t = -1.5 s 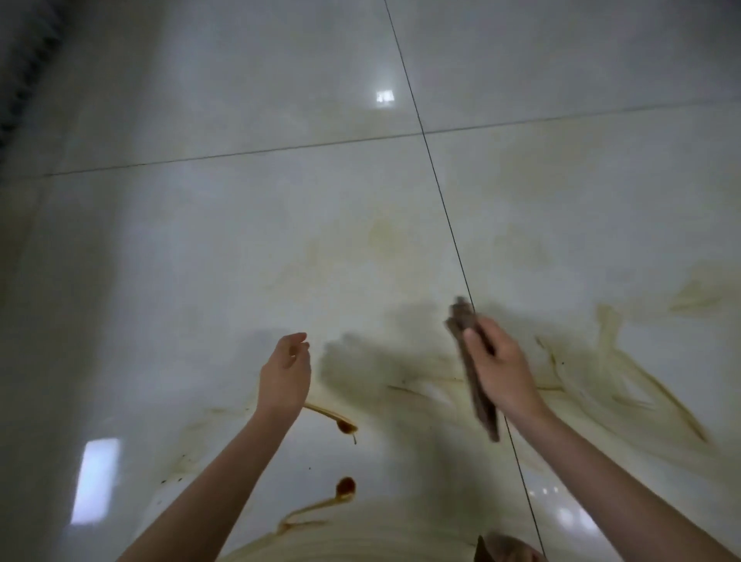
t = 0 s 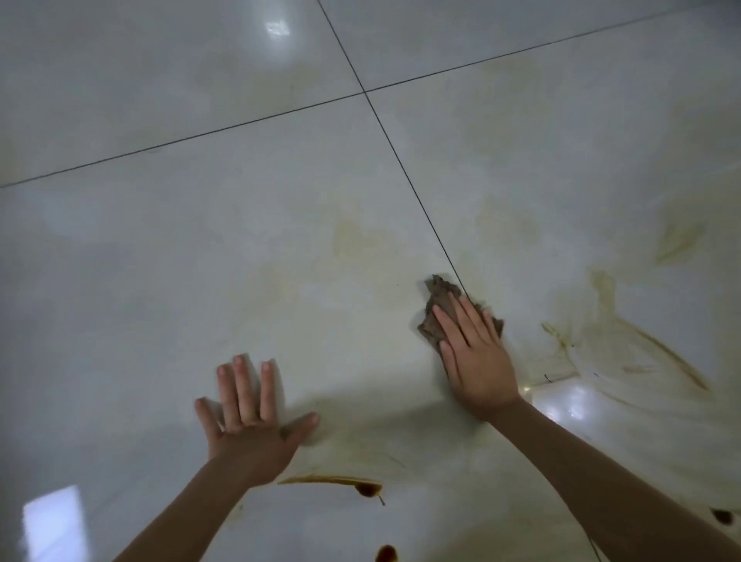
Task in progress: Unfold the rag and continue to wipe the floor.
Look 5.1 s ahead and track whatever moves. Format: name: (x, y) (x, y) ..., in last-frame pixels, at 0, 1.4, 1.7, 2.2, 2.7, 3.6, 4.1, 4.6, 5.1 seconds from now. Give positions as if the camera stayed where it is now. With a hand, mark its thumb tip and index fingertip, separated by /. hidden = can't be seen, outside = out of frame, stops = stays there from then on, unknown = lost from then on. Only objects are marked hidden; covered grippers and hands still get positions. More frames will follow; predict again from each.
brown rag: (452, 315) (261, 441) (380, 335) (221, 489) outside outside outside outside outside
left hand: (316, 410)/(261, 362) outside/(146, 542) outside/(153, 540) outside outside outside outside outside outside
right hand: (443, 337)/(438, 307) (284, 450)/(244, 441) (378, 355)/(365, 321) (237, 508)/(205, 483) outside outside outside outside outside

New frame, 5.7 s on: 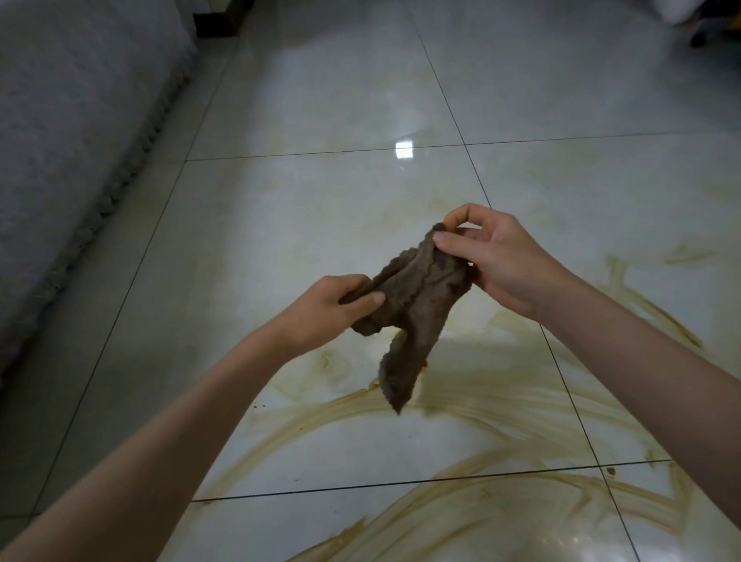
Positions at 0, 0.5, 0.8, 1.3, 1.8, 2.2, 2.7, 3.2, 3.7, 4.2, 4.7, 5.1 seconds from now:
brown rag: (415, 299) (371, 294) (310, 248) (322, 361) (326, 380) (319, 374) (368, 350) (534, 317) (468, 311) (380, 340) (359, 368) (367, 307)
left hand: (381, 295)/(383, 310) (359, 270)/(344, 257) (282, 211)/(294, 224) (287, 365)/(292, 400) (286, 351)/(297, 360) (227, 393)/(235, 373) (262, 385)/(270, 370) (341, 355)/(340, 331) (337, 339)/(326, 340) (330, 336)/(330, 337) (315, 342)/(313, 330) (279, 379)/(277, 357)
right hand: (429, 236)/(441, 234) (394, 199)/(407, 206) (344, 154)/(355, 165) (361, 343)/(371, 350) (357, 332)/(363, 337) (309, 420)/(299, 357) (360, 329)/(352, 336) (510, 313)/(525, 300) (466, 306)/(464, 299) (380, 354)/(376, 331) (361, 390)/(350, 362) (354, 322)/(368, 296)

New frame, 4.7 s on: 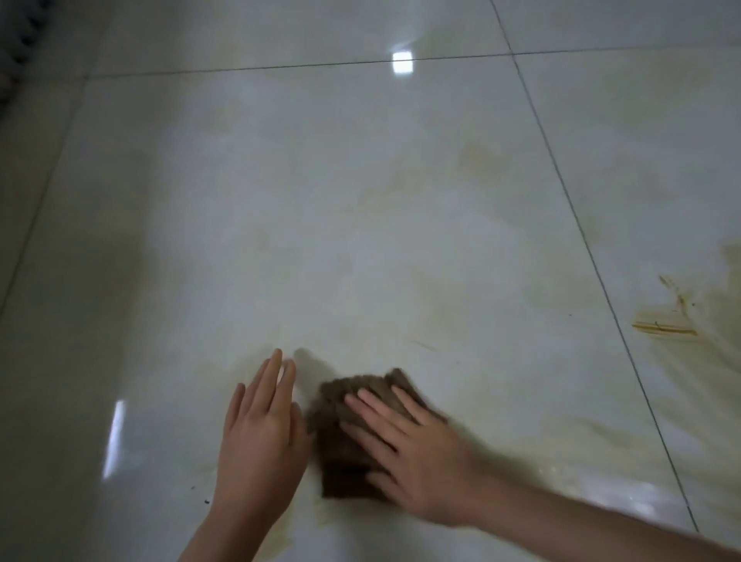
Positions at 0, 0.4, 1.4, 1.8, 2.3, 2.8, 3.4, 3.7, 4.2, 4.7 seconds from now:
brown rag: (361, 429) (371, 332) (260, 332) (159, 559) (75, 417) (112, 422) (39, 373) outside (1, 512) outside
left hand: (292, 407)/(290, 374) (237, 471)/(237, 417) outside/(64, 535) outside/(60, 546) outside outside outside outside outside outside
right hand: (366, 468)/(348, 418) (353, 358)/(372, 313) (267, 347)/(256, 326) outside (60, 441)/(48, 399) (118, 447)/(113, 415) (41, 367)/(11, 362) outside (38, 502)/(17, 515) outside

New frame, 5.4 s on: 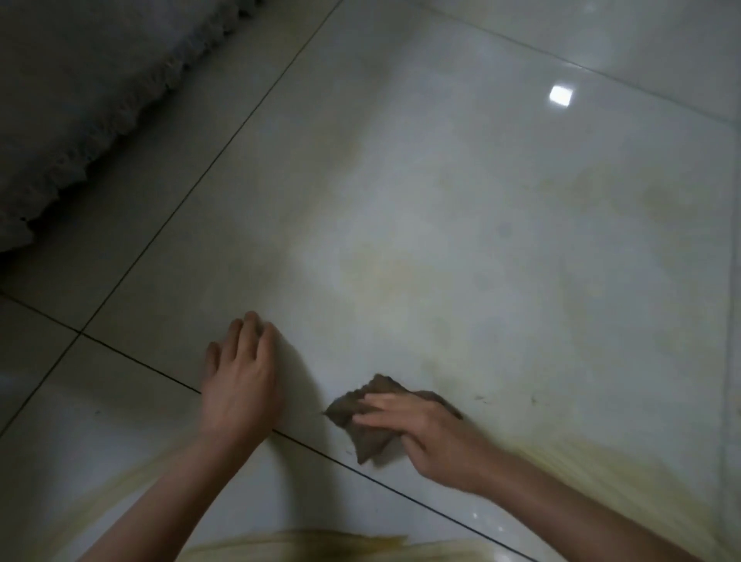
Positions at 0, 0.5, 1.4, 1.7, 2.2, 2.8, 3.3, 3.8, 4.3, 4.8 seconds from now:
brown rag: (382, 417) (636, 387) (443, 417) (495, 341) (636, 422) (662, 437) (692, 326) (675, 378) (653, 419) (722, 480)
left hand: (262, 366)/(262, 322) (384, 368)/(394, 315) (324, 426)/(349, 387) (332, 405)/(364, 361) (424, 398)/(439, 344) (538, 367)/(520, 317) (533, 378)/(500, 328) (537, 378)/(502, 327) (551, 373)/(543, 312) (520, 399)/(514, 373)
right hand: (405, 422)/(358, 406) (615, 405)/(628, 381) (463, 444)/(438, 403) (494, 370)/(490, 337) (640, 436)/(643, 393) (655, 463)/(639, 424) (684, 343)/(691, 318) (677, 406)/(670, 373) (653, 456)/(644, 417) (713, 502)/(708, 471)

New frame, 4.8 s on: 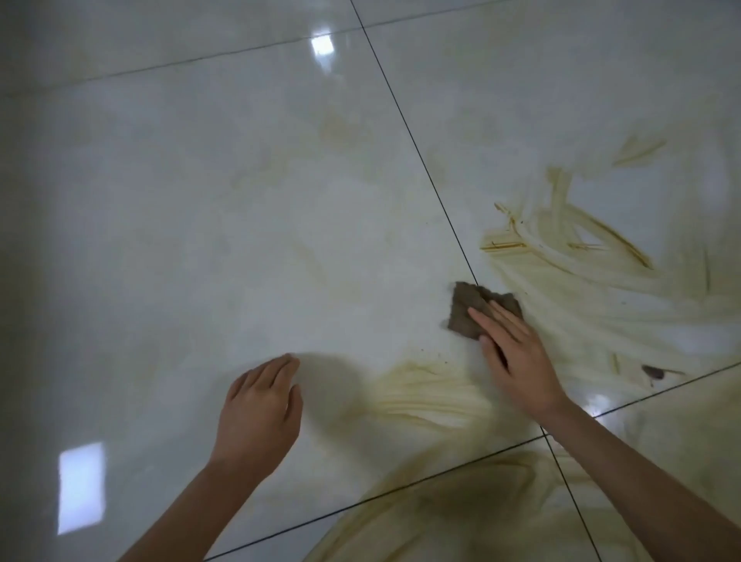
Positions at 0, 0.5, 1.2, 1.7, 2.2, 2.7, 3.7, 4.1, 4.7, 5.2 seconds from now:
brown rag: (482, 313) (428, 357) (453, 367) (323, 433) (320, 437) (249, 365) (132, 425) hidden hidden hidden
left hand: (295, 386)/(294, 361) (269, 403)/(283, 348) (246, 471)/(251, 412) (206, 496)/(203, 435) outside/(131, 508) outside/(32, 558) (16, 546)/(22, 467) unknown
right hand: (483, 335)/(474, 312) (434, 373)/(423, 346) (455, 390)/(450, 370) (343, 466)/(319, 440) (303, 482)/(313, 432) (261, 375)/(244, 351) (111, 354)/(89, 399) unknown

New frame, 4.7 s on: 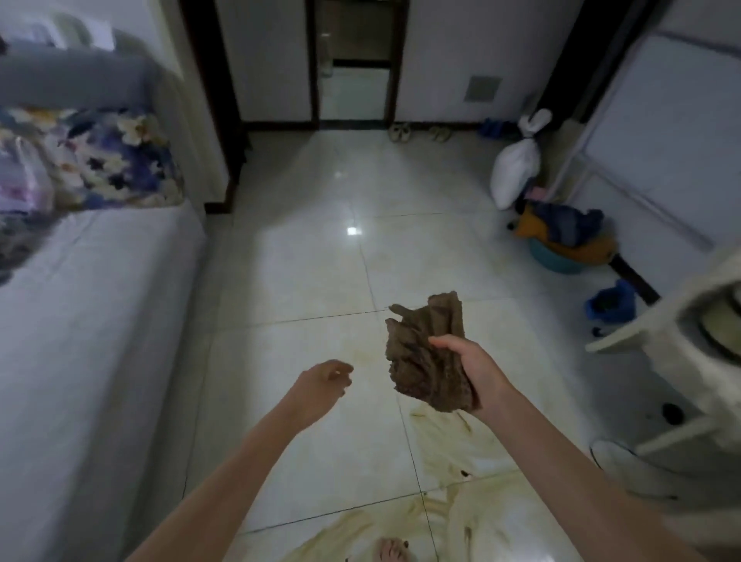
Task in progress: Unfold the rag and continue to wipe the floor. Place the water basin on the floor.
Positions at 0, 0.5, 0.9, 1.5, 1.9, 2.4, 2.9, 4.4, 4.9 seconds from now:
brown rag: (428, 355) outside hidden outside outside outside outside (422, 475) (335, 395)
purple rectangular water basin: hidden outside outside outside outside outside outside (325, 488) (290, 407)
left hand: (340, 377)/(351, 376) (668, 536)/(663, 555) outside outside outside outside outside (311, 514)/(304, 516) (287, 425)/(271, 425)
right hand: (430, 344)/(410, 347) outside unknown

